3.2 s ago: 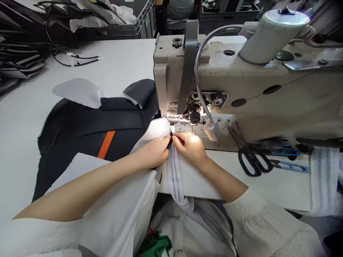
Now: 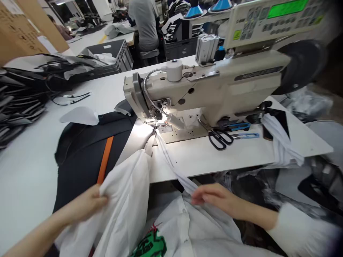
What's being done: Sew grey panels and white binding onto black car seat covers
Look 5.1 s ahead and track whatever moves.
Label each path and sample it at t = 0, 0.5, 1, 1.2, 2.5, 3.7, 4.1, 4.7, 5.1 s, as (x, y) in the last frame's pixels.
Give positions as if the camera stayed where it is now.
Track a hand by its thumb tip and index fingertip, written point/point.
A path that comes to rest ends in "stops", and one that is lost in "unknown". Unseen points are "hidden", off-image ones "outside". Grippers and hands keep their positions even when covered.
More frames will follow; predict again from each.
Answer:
black seat cover with grey panels and white lining: hidden (74, 160) (115, 143) (112, 141) (103, 154) (106, 151) (107, 148) stops
white striped binding tape: (174, 170) (161, 140) (161, 140) (161, 140) (176, 162) (167, 166) (167, 166) (169, 164) (171, 165)
right hand: (197, 193)/(189, 196) (138, 133)/(132, 140) (149, 137)/(145, 144) (145, 138)/(142, 146) (164, 143)/(158, 134) (168, 136)/(164, 134) (159, 137)/(156, 133) (163, 132)/(162, 132) (161, 136)/(157, 134)

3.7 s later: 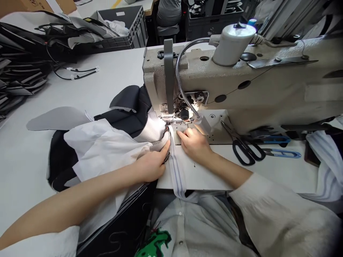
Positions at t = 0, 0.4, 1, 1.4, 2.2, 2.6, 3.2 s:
black seat cover with grey panels and white lining: (110, 146) (111, 143) (113, 144) (113, 143) (115, 145) (110, 147) (114, 140)
white striped binding tape: (177, 171) (177, 171) (179, 168) (181, 170) (175, 175) (176, 169) (177, 164)
left hand: (160, 164)/(168, 140) (159, 160)/(169, 139) (165, 157)/(165, 137) (163, 155)/(170, 136) (164, 159)/(165, 136) (161, 151)/(168, 152) (164, 141)/(171, 139)
right hand: (184, 137)/(179, 133) (173, 136)/(169, 130) (178, 131)/(175, 130) (174, 135)/(170, 131) (196, 225)/(192, 227) (177, 136)/(172, 131) (173, 132)/(169, 128)

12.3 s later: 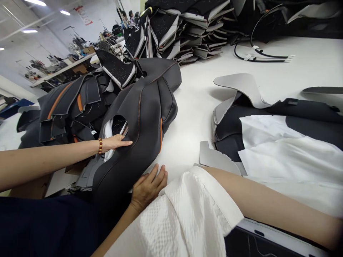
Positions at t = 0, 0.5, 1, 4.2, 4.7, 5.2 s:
black seat cover with grey panels and white lining: (284, 150) (294, 162) (286, 156) stops
black seat cover with orange trim: (140, 125) (140, 125) (140, 117) (155, 119) stops
left hand: (133, 138)/(131, 149) outside (166, 137)/(159, 140) (149, 123)/(148, 128) (148, 124)/(146, 133) (158, 115)/(166, 121)

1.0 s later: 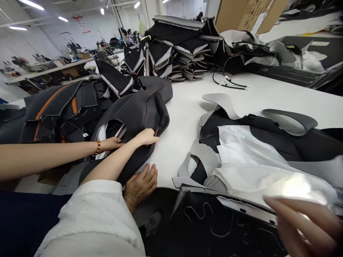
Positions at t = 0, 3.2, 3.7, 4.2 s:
black seat cover with orange trim: (137, 121) (150, 123) stops
left hand: (158, 139)/(152, 141) (144, 126)/(142, 131) (143, 128)/(140, 136) (153, 119)/(159, 125)
right hand: (262, 202)/(249, 187) (167, 123)/(163, 134) (169, 123)/(164, 134) (165, 127)/(161, 130)

